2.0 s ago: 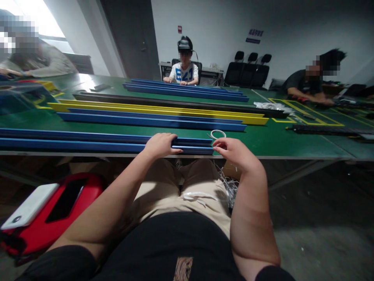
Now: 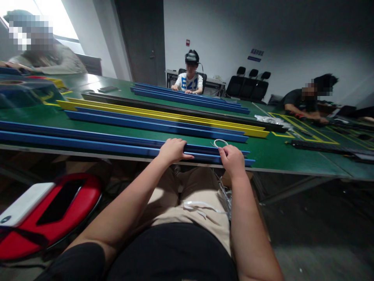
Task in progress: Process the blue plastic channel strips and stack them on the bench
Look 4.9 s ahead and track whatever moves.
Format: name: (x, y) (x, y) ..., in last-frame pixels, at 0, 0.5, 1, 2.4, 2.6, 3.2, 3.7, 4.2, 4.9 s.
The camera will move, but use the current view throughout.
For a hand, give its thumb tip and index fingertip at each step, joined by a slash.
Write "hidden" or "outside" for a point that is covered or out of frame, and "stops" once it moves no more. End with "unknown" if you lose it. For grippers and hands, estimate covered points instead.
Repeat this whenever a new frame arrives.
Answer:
blue plastic channel strip: (120, 146) (146, 149) (168, 151) (256, 159) (260, 161) (280, 162) stops
white tape roll: (221, 144) (221, 144) (221, 144) (221, 144) (221, 144) (220, 142) (210, 140) (204, 141) (209, 148)
left hand: (194, 158)/(186, 147) (183, 157)/(178, 143) (198, 158)/(189, 148) (185, 157)/(183, 144) (182, 157)/(179, 144) (209, 157)/(202, 147) (197, 140)/(196, 132) (192, 140)/(189, 141) (179, 146)/(175, 149)
right hand: (219, 148)/(220, 154) (232, 148)/(231, 151) (208, 147)/(210, 149) (240, 148)/(238, 153) (244, 148)/(243, 153) (218, 143)/(220, 149) (214, 146)/(208, 146) (207, 146)/(203, 148) (206, 152)/(206, 147)

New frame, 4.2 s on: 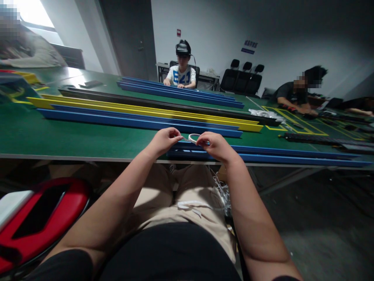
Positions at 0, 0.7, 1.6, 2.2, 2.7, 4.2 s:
white tape roll: (196, 139) (202, 145) (218, 145) (219, 146) hidden hidden
left hand: (184, 138)/(180, 139) (170, 145)/(167, 148) (168, 146)/(167, 149) (172, 146)/(175, 143) (175, 146)/(176, 146) (209, 149)/(208, 147)
right hand: (200, 144)/(196, 146) (199, 149)/(199, 144) (200, 147)/(200, 145) (203, 144)/(200, 145) (200, 147)/(202, 145) (221, 150)/(222, 146)

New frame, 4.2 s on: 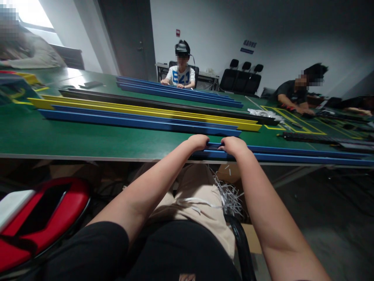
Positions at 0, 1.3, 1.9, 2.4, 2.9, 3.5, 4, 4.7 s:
blue plastic channel strip: (273, 155) (275, 155) (264, 155) (258, 155) stops
left hand: (208, 148)/(207, 146) (217, 149)/(217, 146) (183, 149)/(183, 148) (175, 148)/(175, 146) stops
right hand: (220, 149)/(221, 145) (228, 149)/(231, 147) (198, 147)/(201, 145) (201, 146)/(202, 145) (214, 150)/(218, 149) stops

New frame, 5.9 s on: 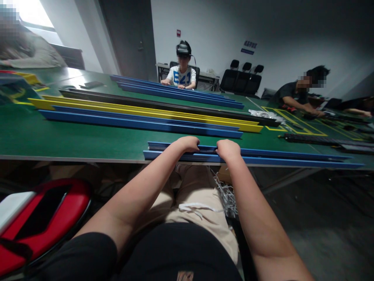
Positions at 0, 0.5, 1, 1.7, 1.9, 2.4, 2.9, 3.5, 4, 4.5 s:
blue plastic channel strip: (257, 158) (256, 157) (255, 157) (255, 157) (254, 158) (254, 158) (251, 158) (226, 155) stops
left hand: (199, 151)/(196, 149) (207, 152)/(204, 150) (212, 152)/(209, 150) (212, 152)/(209, 150) (212, 152)/(209, 150) (218, 153)/(215, 150) (217, 152)/(217, 150) (186, 149)/(185, 147) stops
right hand: (217, 151)/(219, 149) (216, 151)/(219, 149) (220, 152)/(221, 150) (241, 153)/(243, 152) (243, 153)/(243, 151) (245, 152)/(242, 150) (241, 152)/(241, 152) (211, 149)/(213, 148) (224, 151)/(225, 148) (227, 152)/(230, 151)

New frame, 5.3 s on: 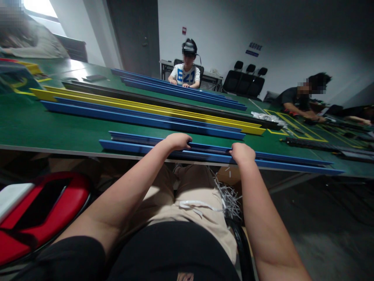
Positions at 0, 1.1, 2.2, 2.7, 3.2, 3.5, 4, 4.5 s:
left hand: (189, 148)/(189, 145) (189, 148)/(188, 146) (189, 148)/(188, 146) (189, 148)/(188, 145) (190, 148)/(189, 146) (190, 148)/(188, 146) (195, 149)/(191, 147) (202, 149)/(199, 147)

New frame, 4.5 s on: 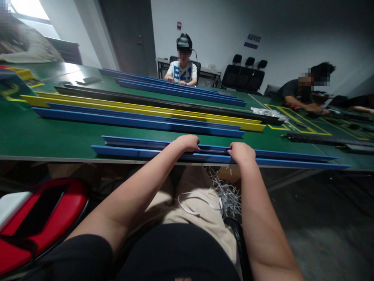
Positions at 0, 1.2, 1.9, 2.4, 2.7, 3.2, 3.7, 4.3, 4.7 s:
blue plastic channel strip: (224, 155) (222, 156) (191, 152) (185, 151) (185, 151) (184, 151) (187, 150) (187, 151) (183, 151)
left hand: (199, 150)/(197, 147) (218, 152)/(216, 149) (184, 148)/(182, 146) (183, 148)/(182, 145) (183, 148)/(182, 145) (184, 148)/(183, 145) (192, 149)/(189, 146) (202, 150)/(199, 147) (209, 151)/(206, 147)
right hand: (229, 151)/(231, 152) (228, 151)/(230, 152) (212, 148)/(214, 146) (228, 152)/(232, 151) stops

